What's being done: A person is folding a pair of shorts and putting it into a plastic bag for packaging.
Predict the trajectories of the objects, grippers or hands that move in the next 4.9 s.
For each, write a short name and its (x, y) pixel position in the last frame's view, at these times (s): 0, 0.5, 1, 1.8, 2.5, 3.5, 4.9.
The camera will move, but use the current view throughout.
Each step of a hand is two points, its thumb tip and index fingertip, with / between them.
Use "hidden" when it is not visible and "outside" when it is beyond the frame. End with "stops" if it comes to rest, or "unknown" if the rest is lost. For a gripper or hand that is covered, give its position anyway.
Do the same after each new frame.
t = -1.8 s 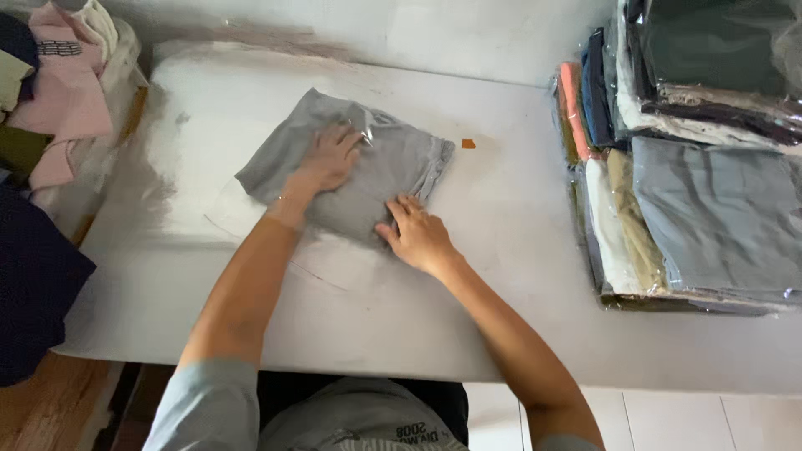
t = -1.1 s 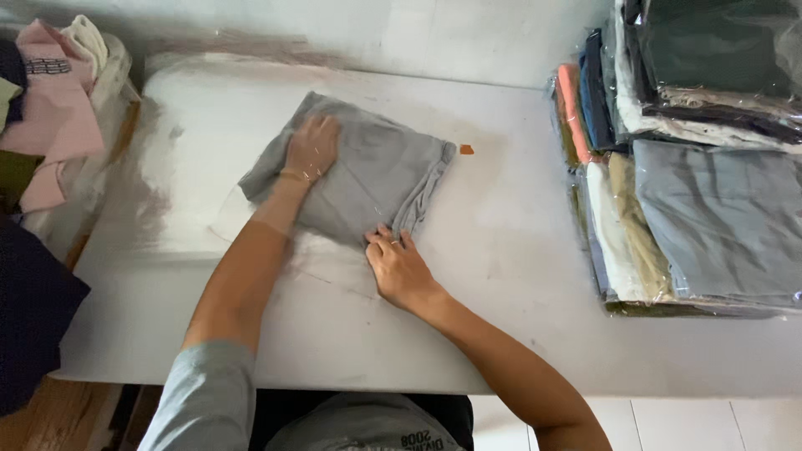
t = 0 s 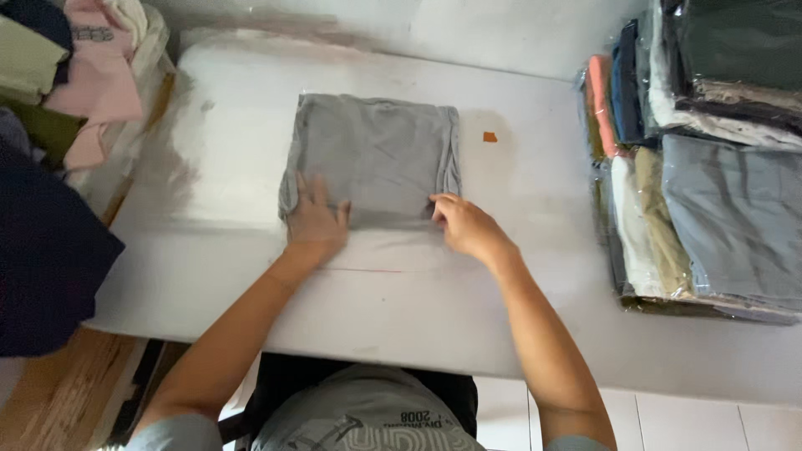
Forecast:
folded gray shorts: (373, 162) (370, 168) (362, 166) (364, 160) (361, 162) (401, 184) (424, 194)
clear plastic bag: (372, 179) (370, 176) (365, 179) (359, 177) (359, 182) (401, 202) (423, 212)
left hand: (349, 208)/(325, 186) (347, 232)/(347, 225) (320, 226)/(338, 204) (312, 238)/(333, 211) (319, 245)/(336, 209) (357, 276)/(386, 264) (345, 254)/(346, 254)
right hand: (451, 232)/(442, 231) (457, 213)/(462, 209) (336, 206)/(352, 173) (317, 200)/(322, 167) (312, 187)/(328, 150) (422, 224)/(471, 211) (415, 284)/(460, 252)

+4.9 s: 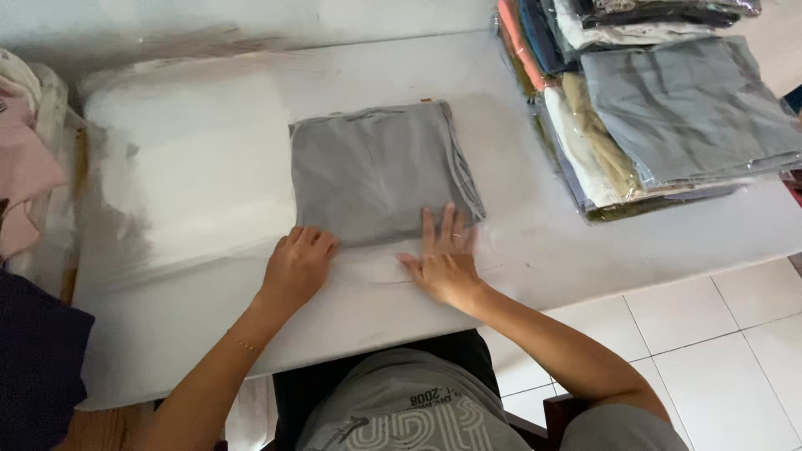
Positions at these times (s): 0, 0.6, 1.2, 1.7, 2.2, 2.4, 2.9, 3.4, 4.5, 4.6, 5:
left hand: (324, 255)/(325, 256) (341, 271)/(352, 253) (314, 144)/(298, 139) (303, 130)/(297, 130) (353, 178)/(347, 155) (353, 189)/(343, 167) (333, 287)/(339, 266) (375, 272)/(369, 271) (368, 245)/(360, 238) (368, 245)/(362, 238) (377, 228)/(374, 222)
right hand: (400, 261)/(432, 219) (413, 271)/(429, 273) (423, 155)/(432, 143) (436, 131)/(454, 126) (363, 177)/(354, 160) (368, 172)/(363, 147) (441, 246)/(433, 241) (392, 344)/(377, 318) (385, 304)/(385, 264) (392, 290)/(394, 254) (388, 294)/(392, 274)

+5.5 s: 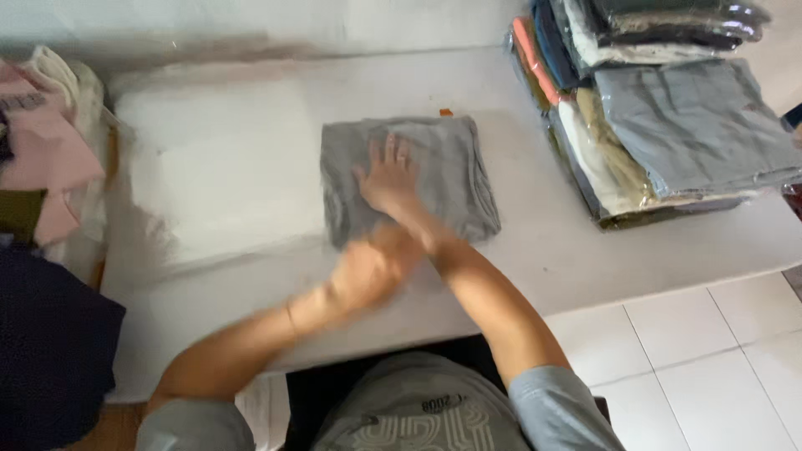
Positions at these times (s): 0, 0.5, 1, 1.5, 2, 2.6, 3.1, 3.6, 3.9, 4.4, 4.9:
folded gray shorts: (407, 180) (404, 176) (407, 174) (409, 184) (411, 181) (518, 149) (383, 203) (398, 190) stops
clear plastic bag: (409, 199) (405, 198) (410, 195) (411, 206) (413, 203) (529, 161) (389, 220) (400, 210) stops
left hand: (408, 261)/(408, 255) (429, 347)/(405, 284) (391, 234)/(388, 232) (358, 245)/(359, 238) (356, 214)/(356, 197) (346, 186)/(356, 189) (337, 189)/(314, 191) (338, 195)/(302, 158) (397, 227)/(392, 210) (456, 232)/(454, 210) (470, 257)/(477, 248)
right hand: (358, 175)/(375, 151) (355, 166)/(372, 136) (369, 189)/(390, 160) (429, 299)/(430, 299) (480, 190)/(488, 178) (512, 112)/(521, 118) (372, 168)/(383, 154) (466, 174)/(491, 149) (501, 210)/(508, 205) (511, 298)/(520, 242) (476, 326)/(465, 303)

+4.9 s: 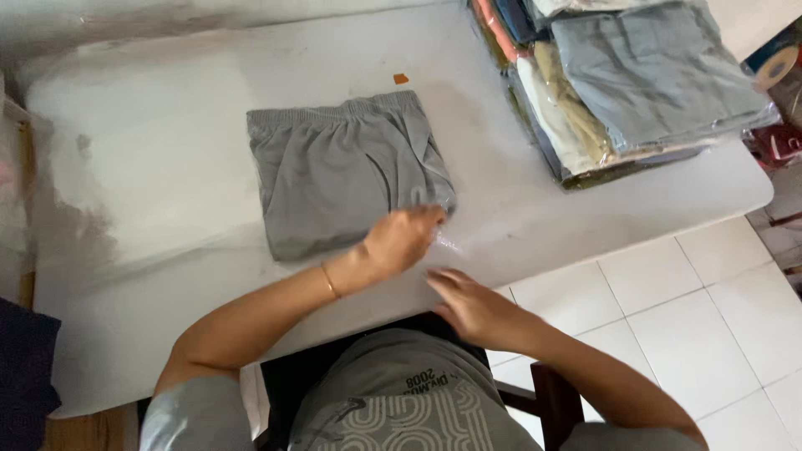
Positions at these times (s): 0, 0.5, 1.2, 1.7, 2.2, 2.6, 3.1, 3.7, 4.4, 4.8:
clear plastic bag: (355, 189) (353, 188) (341, 198) (346, 197) (351, 195) (355, 201) (358, 201) (367, 196) stops
left hand: (431, 235)/(437, 225) (441, 233)/(423, 233) (437, 239)/(448, 242) (441, 248)/(448, 261) (444, 255)/(449, 265) (451, 257)/(454, 266) (465, 275)/(465, 268) (380, 163)/(376, 141) (389, 130)/(391, 124) (392, 140)/(392, 122)
right hand: (436, 307)/(425, 285) (406, 267)/(417, 248) (362, 162)/(403, 159) (355, 155)/(413, 143) (354, 142)/(419, 131) (364, 166)/(407, 152) (364, 151)/(421, 136) (383, 167)/(422, 146) (389, 175)/(407, 152) (418, 243)/(434, 212)

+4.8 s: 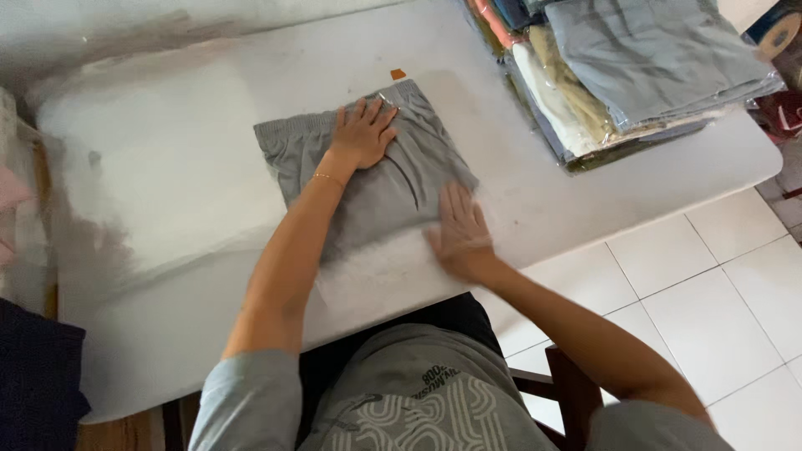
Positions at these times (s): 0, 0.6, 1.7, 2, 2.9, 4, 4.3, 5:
folded gray shorts: (366, 168) (364, 163) (346, 178) (349, 153) stops
clear plastic bag: (373, 192) (374, 185) (348, 197) (357, 194) (358, 191) (350, 160) (347, 155) (350, 151)
left hand: (394, 132)/(393, 114) (354, 255)/(365, 228) (261, 211)/(250, 198) (288, 226)/(258, 205) (294, 282)/(289, 284) (289, 255)/(285, 252) (274, 216)/(280, 224) (273, 209)/(278, 225)
right hand: (427, 231)/(440, 200) (422, 142)/(448, 143) (302, 119)/(318, 107) (389, 170)/(392, 135) (479, 232)/(462, 240) (477, 188)/(474, 192) (466, 165)/(465, 176) (457, 163)/(465, 172)

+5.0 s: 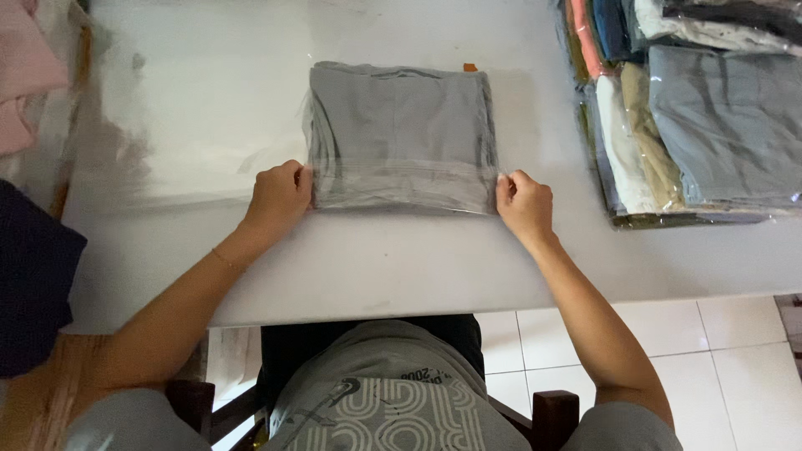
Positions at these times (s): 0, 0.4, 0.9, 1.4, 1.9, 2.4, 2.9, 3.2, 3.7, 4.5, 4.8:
folded gray shorts: (401, 139) (401, 139) (401, 139) (401, 139) (401, 139) (401, 139) (401, 139) (399, 139) (398, 140) (449, 141) (431, 177)
clear plastic bag: (401, 142) (399, 142) (401, 141) (401, 139) (401, 138) (401, 138) (402, 139) (400, 140) (399, 144) (456, 151) (434, 180)
left hand: (307, 179)/(306, 196) (380, 243)/(389, 222) (393, 185)/(383, 161) (388, 175)/(391, 141) (387, 173)/(391, 143) (376, 163)/(383, 137) (331, 189)/(328, 185) (307, 205)/(317, 193) (318, 222)/(319, 190) (306, 93)/(298, 123) (341, 99)/(335, 124)
right hand: (503, 186)/(508, 197) (501, 186)/(506, 197) (435, 182)/(441, 145) (426, 169)/(434, 129) (427, 168)/(432, 135) (430, 163)/(444, 124) (480, 208)/(487, 190) (493, 228)/(490, 200) (492, 216)/(485, 198) (645, 111)/(657, 91) (547, 100)/(569, 86)

